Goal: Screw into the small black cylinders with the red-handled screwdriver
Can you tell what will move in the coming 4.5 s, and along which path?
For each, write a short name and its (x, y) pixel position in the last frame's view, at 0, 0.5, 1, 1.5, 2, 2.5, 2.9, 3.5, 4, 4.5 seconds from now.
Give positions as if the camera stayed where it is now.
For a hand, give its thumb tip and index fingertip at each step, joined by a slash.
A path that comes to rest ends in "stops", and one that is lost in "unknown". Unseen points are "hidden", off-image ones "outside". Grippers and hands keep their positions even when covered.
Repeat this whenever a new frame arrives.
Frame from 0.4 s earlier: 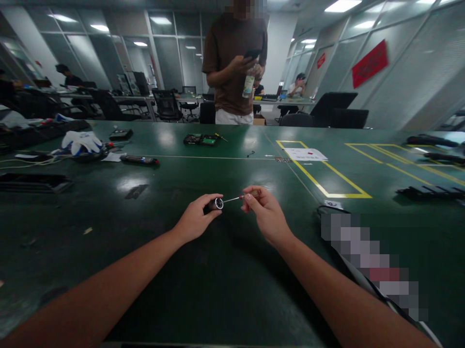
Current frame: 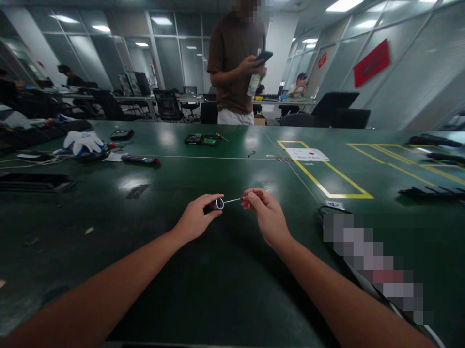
small black cylinder: (216, 204) (215, 204) (216, 203) (216, 205) (216, 206) (216, 204) (215, 205) (215, 206) (214, 205) (220, 215)
left hand: (218, 211)/(224, 196) (217, 210)/(223, 195) (218, 211)/(223, 195) (218, 211)/(224, 196) (217, 211)/(224, 196) (218, 211)/(223, 196) (218, 211)/(223, 196) (218, 212)/(224, 196) (216, 210)/(222, 196) (220, 218)/(230, 210)
right hand: (248, 193)/(244, 194) (256, 187)/(254, 193) (249, 190)/(246, 194) (249, 192)/(243, 196) (256, 187)/(253, 195) (249, 189)/(246, 194) (247, 192)/(244, 194) (248, 191)/(245, 196) (253, 188)/(252, 194) (256, 187)/(255, 193)

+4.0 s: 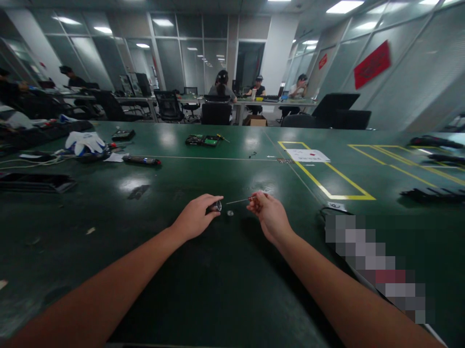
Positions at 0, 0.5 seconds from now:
small black cylinder: (216, 207) (221, 216)
left hand: (218, 212)/(224, 198) (222, 219)/(232, 211)

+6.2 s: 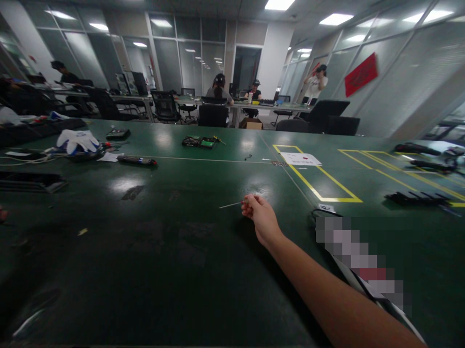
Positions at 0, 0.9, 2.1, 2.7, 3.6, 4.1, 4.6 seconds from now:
small black cylinder: hidden (65, 194) (216, 210) (212, 208) (210, 208) stops
right hand: (246, 193)/(245, 198) (244, 192)/(242, 199) (251, 191)/(247, 196) (245, 197)/(237, 202) (246, 193)/(241, 197) (240, 197)/(234, 201) (244, 195)/(239, 200)

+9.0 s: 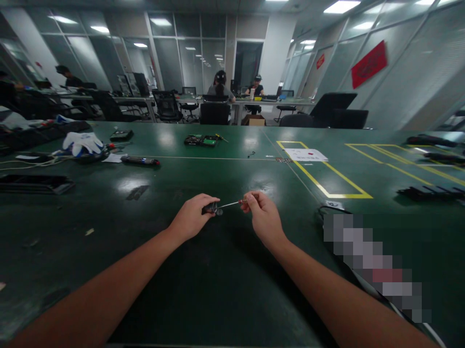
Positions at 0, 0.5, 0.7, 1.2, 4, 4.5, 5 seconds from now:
red-handled screwdriver: (237, 203) (244, 197) (246, 195) (246, 195) (240, 201) stops
right hand: (247, 193)/(244, 198) (256, 189)/(252, 193) (259, 187)/(254, 192) (259, 188)/(254, 192) (250, 192)/(247, 196) (250, 192)/(246, 196) (245, 192)/(242, 197)

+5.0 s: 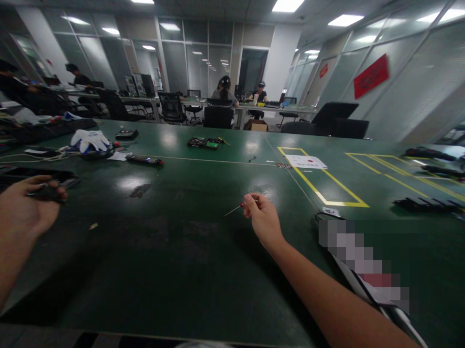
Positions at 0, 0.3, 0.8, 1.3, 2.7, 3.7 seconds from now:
red-handled screwdriver: (240, 207) (241, 203) (241, 212) (236, 204) (229, 211) (234, 204)
small black cylinder: (48, 193) (132, 185) (205, 203) (212, 209) (208, 207) (209, 208)
left hand: (49, 189)/(47, 184) (132, 181)/(133, 171) (212, 210)/(211, 197) (216, 216)/(220, 204) (213, 214)/(218, 200) (211, 214)/(218, 201)
right hand: (246, 195)/(243, 200) (245, 198)/(243, 196) (245, 197)/(243, 203) (246, 198)/(243, 197) (238, 208)/(229, 211) (246, 196)/(242, 201)

